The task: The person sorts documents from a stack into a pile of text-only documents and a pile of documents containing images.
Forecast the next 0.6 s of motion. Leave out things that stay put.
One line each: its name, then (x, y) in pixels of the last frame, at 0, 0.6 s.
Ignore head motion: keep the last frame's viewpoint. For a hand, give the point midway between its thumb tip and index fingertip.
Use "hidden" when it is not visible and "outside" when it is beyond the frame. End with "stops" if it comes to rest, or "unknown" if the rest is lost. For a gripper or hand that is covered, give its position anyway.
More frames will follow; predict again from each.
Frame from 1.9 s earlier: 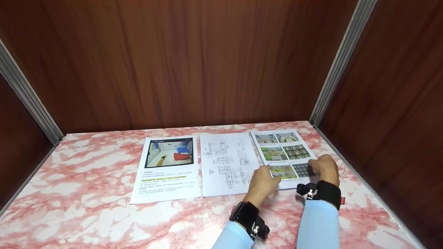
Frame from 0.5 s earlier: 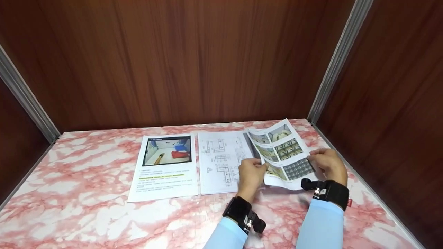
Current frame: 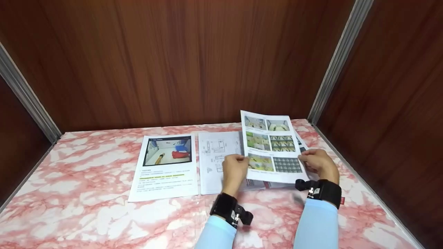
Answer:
sheet with six colour photos: (270, 144) (255, 141)
left hand: (251, 156) (233, 153)
right hand: (301, 154) (286, 149)

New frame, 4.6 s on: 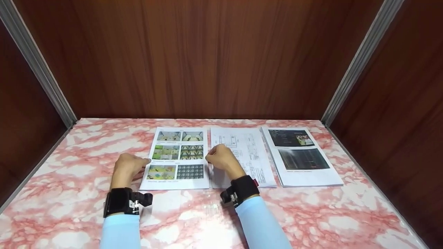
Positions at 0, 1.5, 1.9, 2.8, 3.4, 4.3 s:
left hand: (150, 161) (150, 157) (152, 150) (276, 161) (289, 168) (284, 163)
right hand: (211, 156) (214, 151) (221, 146) (332, 148) (331, 160) (328, 162)

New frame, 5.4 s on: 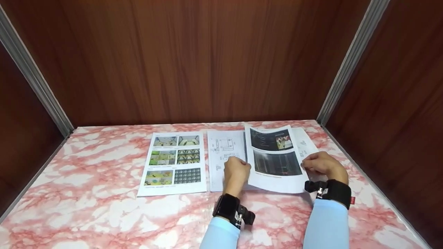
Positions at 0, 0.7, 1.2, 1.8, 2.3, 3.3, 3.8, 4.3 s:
sheet with two dark screenshots: (275, 156) (257, 145) (244, 143) (204, 141) (179, 151) (176, 159) stops
left hand: (251, 164) (231, 159) (217, 155) (176, 154) (147, 162) (148, 170) stops
right hand: (305, 163) (288, 152) (274, 149) (235, 143) (208, 153) (206, 161) stops

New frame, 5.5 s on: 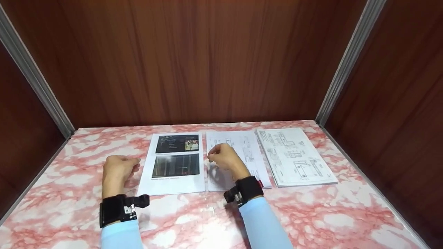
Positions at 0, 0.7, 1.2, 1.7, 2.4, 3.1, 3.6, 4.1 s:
left hand: (142, 159) (174, 136) (255, 148) (283, 167) (284, 169) (284, 167) (283, 166) (278, 165)
right hand: (212, 154) (249, 137) (313, 142) unknown

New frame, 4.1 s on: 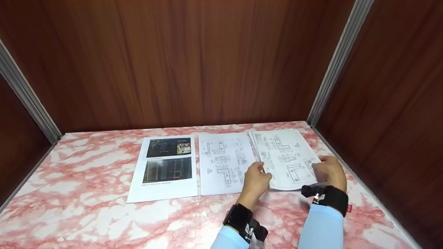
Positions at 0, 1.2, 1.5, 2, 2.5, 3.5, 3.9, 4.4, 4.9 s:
technical drawing sheet: (286, 158) (274, 140) (263, 141) (246, 146) (226, 148) (229, 157) (229, 160) stops
left hand: (271, 167) (253, 154) (240, 150) (223, 150) (204, 155) (208, 165) (209, 169) (205, 168) (205, 168)
right hand: (318, 161) (302, 150) (290, 151) (274, 149) (257, 153) (259, 161) (259, 162) (260, 162) (263, 160)

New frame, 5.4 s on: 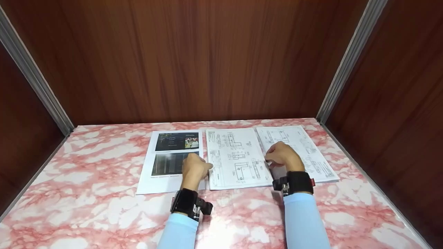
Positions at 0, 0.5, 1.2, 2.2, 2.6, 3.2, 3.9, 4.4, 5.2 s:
technical drawing sheet: (297, 147) (297, 147) (297, 147) (297, 147) (297, 147) (301, 144) (307, 140) (305, 143) (309, 146)
left hand: (212, 164) (212, 163) (214, 151) (285, 161) stops
right hand: (270, 155) (270, 154) (284, 142) (327, 156) (327, 160) (329, 154) (334, 149) (334, 154) (330, 157)

